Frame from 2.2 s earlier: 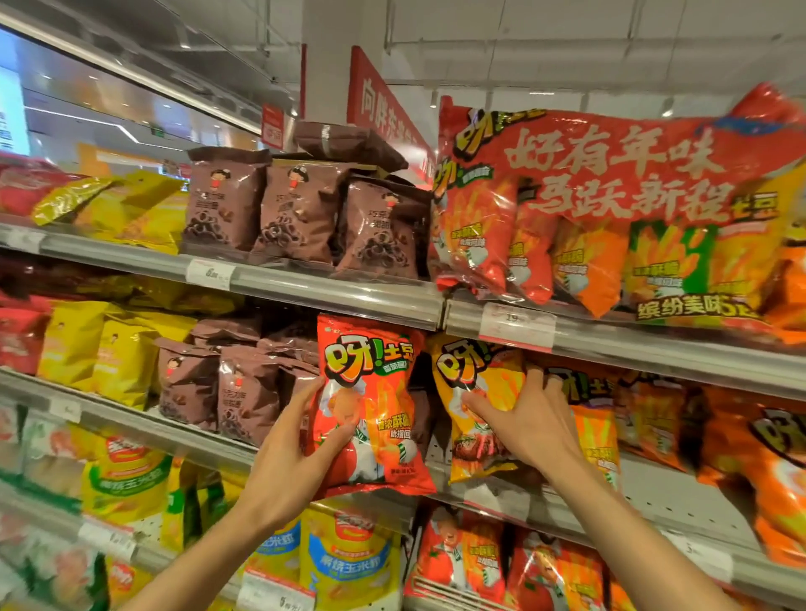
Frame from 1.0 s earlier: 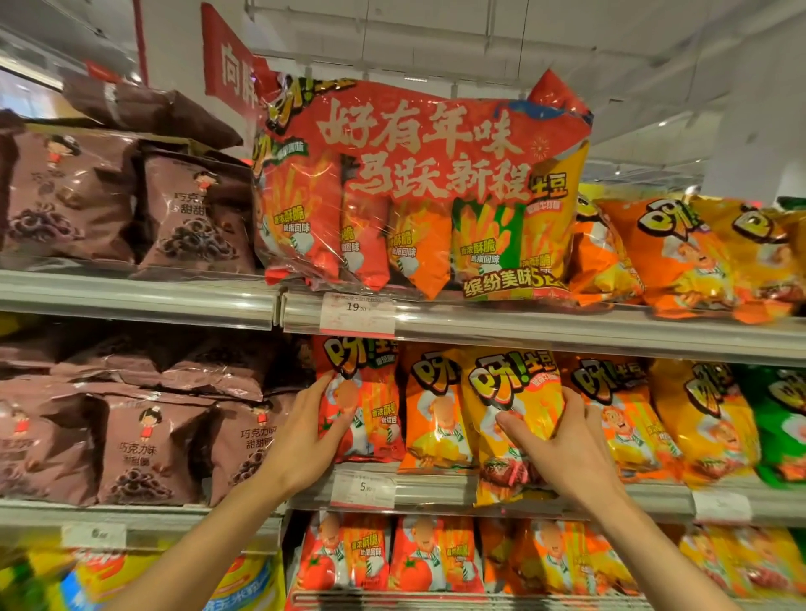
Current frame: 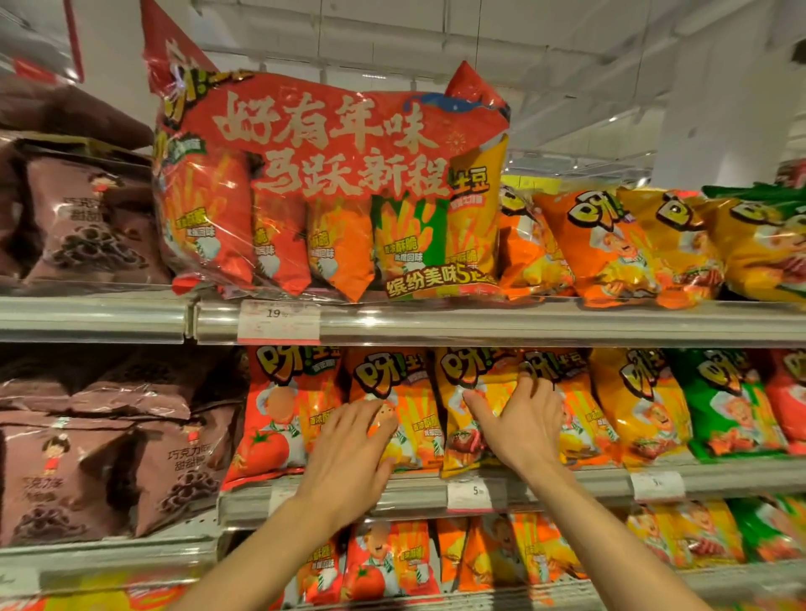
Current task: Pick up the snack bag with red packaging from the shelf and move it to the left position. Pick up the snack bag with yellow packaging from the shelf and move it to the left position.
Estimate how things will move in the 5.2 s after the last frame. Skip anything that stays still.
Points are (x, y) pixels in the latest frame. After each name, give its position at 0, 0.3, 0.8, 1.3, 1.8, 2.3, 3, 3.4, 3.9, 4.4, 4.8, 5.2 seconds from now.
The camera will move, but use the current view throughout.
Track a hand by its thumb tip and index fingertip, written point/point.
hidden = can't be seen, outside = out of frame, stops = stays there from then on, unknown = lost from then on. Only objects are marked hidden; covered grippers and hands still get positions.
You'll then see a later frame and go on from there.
red tomato snack bag: (790, 397) (790, 397) (790, 397) (790, 397) outside outside (780, 453) (575, 452) (361, 450) (284, 455) (278, 457) (266, 467)
left hand: (390, 463)/(394, 420) (391, 459)/(393, 422) (566, 434)/(552, 405) (805, 398)/(777, 372) outside/(785, 368) outside (779, 465)/(728, 396) (570, 472)/(531, 398) (354, 471)/(307, 404) (279, 478)/(225, 410) (270, 478)/(217, 412) (258, 487)/(204, 421)
right hand: (472, 389)/(527, 377) (476, 388)/(525, 377) (626, 389)/(639, 368) outside outside outside outside (603, 462)/(607, 467) (417, 433)/(413, 419) (346, 426)/(400, 377) (380, 390)/(424, 367) (359, 397)/(393, 361)

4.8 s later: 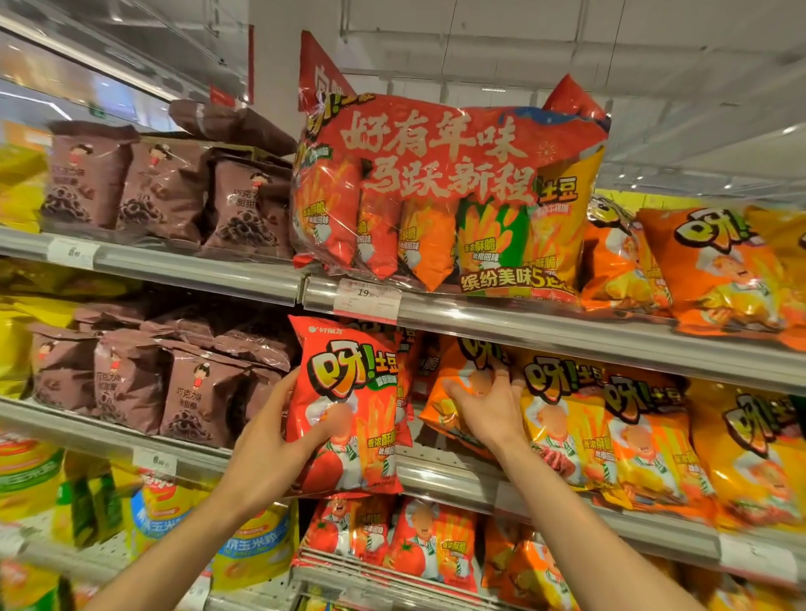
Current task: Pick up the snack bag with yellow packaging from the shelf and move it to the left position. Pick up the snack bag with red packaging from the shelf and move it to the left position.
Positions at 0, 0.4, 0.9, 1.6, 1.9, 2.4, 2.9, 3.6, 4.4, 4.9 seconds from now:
yellow steak snack bag: (563, 418) (563, 418) (563, 418) (563, 418) (563, 418) (563, 418) (586, 426) (605, 425) (463, 411) (492, 423)
red tomato snack bag: (349, 406) (339, 410) (331, 419) (457, 400) stops
orange snack bag: (469, 393) (445, 391) (448, 404) (633, 445) (648, 453) (644, 450) (667, 452) (686, 457) (523, 406) (534, 414)
left hand: (341, 421)/(310, 363) (330, 425)/(300, 368) (318, 434)/(290, 374) (452, 377)/(413, 342) (446, 377)/(416, 347) (459, 394)/(426, 374) (601, 452)/(555, 384) (622, 434)/(553, 367) (476, 433)/(420, 350) (493, 446)/(445, 361)
right hand: (445, 379)/(492, 368) (424, 379)/(462, 355) (424, 406)/(463, 353) (608, 451)/(658, 399) (626, 459)/(678, 411) (627, 458)/(675, 410) (668, 455)/(701, 401) (720, 470)/(732, 407) (538, 405)/(558, 376) (556, 409)/(562, 387)

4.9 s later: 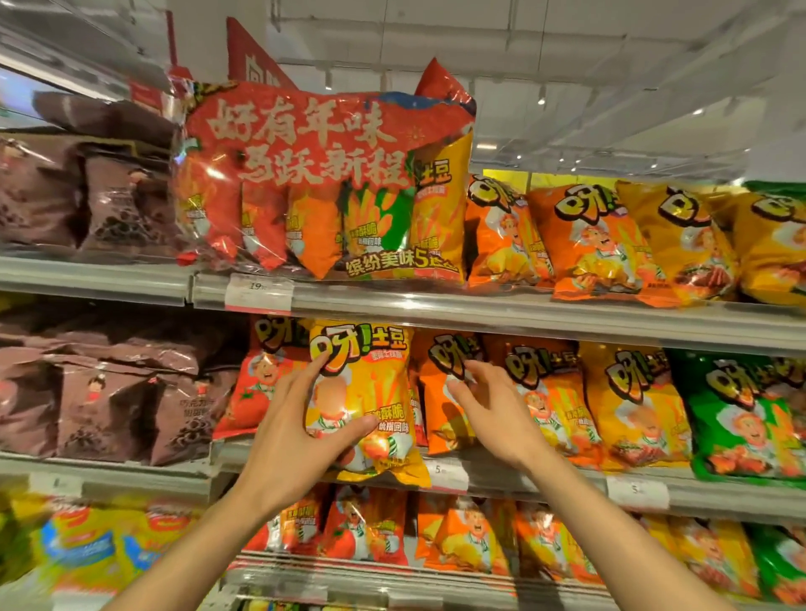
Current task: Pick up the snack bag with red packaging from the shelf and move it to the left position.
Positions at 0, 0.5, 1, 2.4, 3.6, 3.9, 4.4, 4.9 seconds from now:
yellow steak snack bag: (364, 401) (525, 432) (757, 452) (715, 424) (736, 416) (734, 415) (731, 418) (745, 412)
yellow steak snack bag: (636, 406) (636, 406) (636, 406) (636, 406) (642, 405) (648, 406) stops
green snack bag: (740, 418) (740, 418) (740, 418) outside outside stops
left hand: (370, 422)/(330, 346) (548, 467)/(501, 377) (794, 437)/(707, 373) (754, 402)/(668, 357) (667, 425)/(641, 385) (686, 427)/(658, 389) (689, 418)/(655, 382) (579, 431)/(559, 382)
right hand: (450, 382)/(463, 361) (544, 426)/(563, 390) (803, 456)/(786, 415) outside (776, 440)/(789, 382) (761, 439)/(786, 387) (765, 442)/(793, 391) (676, 461)/(714, 431)

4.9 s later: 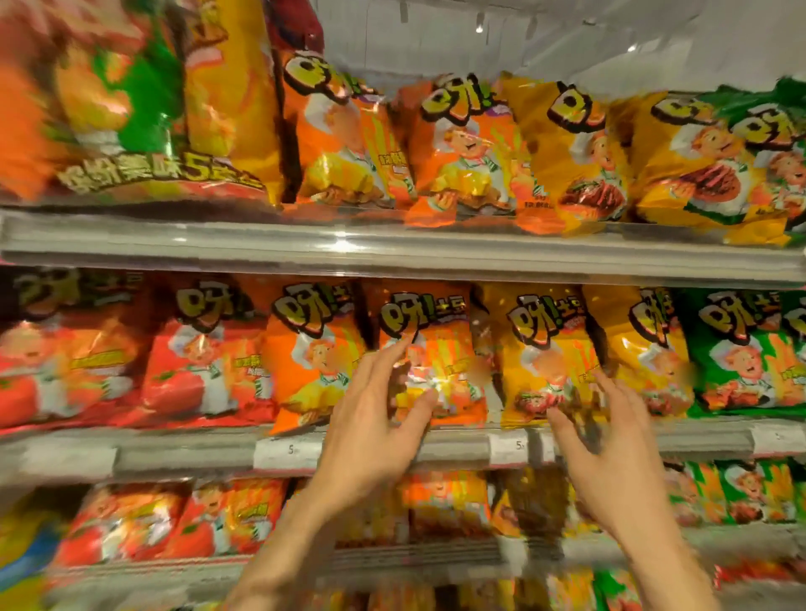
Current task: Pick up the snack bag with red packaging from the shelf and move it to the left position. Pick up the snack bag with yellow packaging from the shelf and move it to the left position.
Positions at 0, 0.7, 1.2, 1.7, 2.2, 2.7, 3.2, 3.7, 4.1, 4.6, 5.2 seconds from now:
red tomato snack bag: (69, 350) (125, 350) (115, 355) (94, 356) (97, 354) (72, 358) (27, 350) outside stops
red tomato snack bag: (205, 355) (177, 350) (149, 345) (149, 345) (149, 345) (149, 345) (149, 345) (149, 345) (192, 354) (195, 355) (178, 365)
left hand: (436, 393)/(416, 334) (26, 348)/(13, 306) (14, 336)/outside (25, 345)/(14, 279) (43, 360)/(39, 278) (37, 347)/(30, 270) outside (66, 364)/(82, 314) (198, 362)/(191, 303) (186, 361)/(180, 284) (151, 381)/(157, 280)
right hand: (553, 414)/(596, 375) (131, 374)/(160, 338) (48, 358)/(128, 286) (30, 380)/(95, 281) (55, 378)/(122, 277) (46, 382)/(110, 287) (42, 421)/(58, 302) (197, 326)/(235, 292) (289, 364)/(293, 310) (236, 345)/(259, 315) (158, 386)/(234, 291)

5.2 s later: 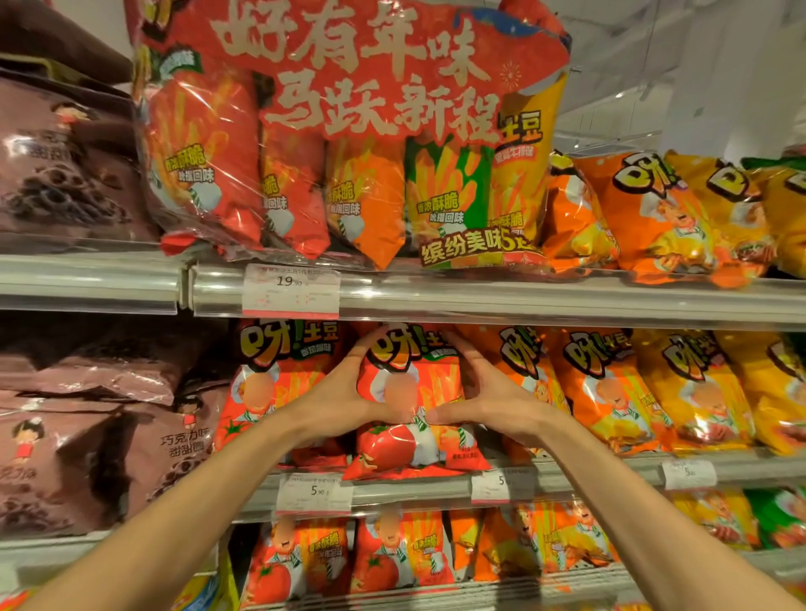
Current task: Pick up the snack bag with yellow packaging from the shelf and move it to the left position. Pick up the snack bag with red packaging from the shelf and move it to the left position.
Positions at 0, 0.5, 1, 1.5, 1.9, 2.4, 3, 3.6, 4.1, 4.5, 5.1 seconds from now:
red tomato snack bag: (413, 403) (427, 395) (409, 392) (401, 390) stops
orange snack bag: (519, 378) (519, 378) (519, 378) (519, 378) (519, 378) (522, 393) (525, 392) (540, 401) (527, 392) (511, 393) (509, 393)
left hand: (410, 419)/(392, 326) (365, 374)/(340, 342) (311, 381)/(300, 342) (309, 381)/(299, 335) (309, 382)/(299, 337) (496, 391)/(480, 346) (537, 382)/(494, 331) (554, 409)/(508, 330) (498, 374)/(456, 336) (443, 387)/(423, 353) (437, 388)/(413, 359)
right hand: (424, 425)/(440, 334) (433, 408)/(457, 320) (408, 402)/(436, 347) (363, 393)/(379, 364) (360, 392)/(374, 352) (545, 368)/(561, 355) (564, 394)/(565, 350) (557, 415)/(551, 331) (543, 396)/(549, 328) (492, 382)/(496, 346) (476, 377)/(479, 345)

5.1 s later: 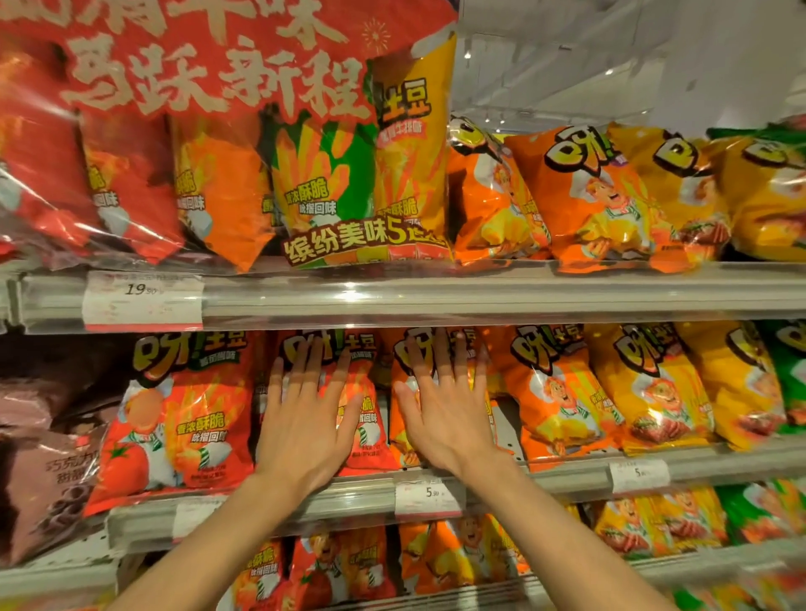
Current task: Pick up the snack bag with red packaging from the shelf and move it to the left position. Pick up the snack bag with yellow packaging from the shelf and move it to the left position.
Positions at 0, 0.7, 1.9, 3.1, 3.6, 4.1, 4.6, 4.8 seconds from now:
red tomato snack bag: (330, 403) (308, 405) stops
orange snack bag: (441, 397) (448, 393) (461, 393) (479, 393) stops
yellow steak snack bag: (652, 384) (652, 384) (652, 384) (633, 388) (643, 391) (638, 390) (640, 391) (621, 389)
left hand: (357, 395)/(339, 363) (569, 393)/(529, 345) (476, 377)/(458, 356) (636, 376)/(618, 344) (691, 383)/(629, 325) (682, 383)/(616, 318) (679, 374)/(626, 349) (613, 366)/(593, 343)
right hand: (401, 381)/(412, 345) (576, 382)/(579, 345) (544, 383)/(543, 351) (667, 359)/(670, 341) (717, 382)/(702, 351) (698, 388)/(688, 334) (669, 403)/(665, 334) (660, 385)/(660, 339)

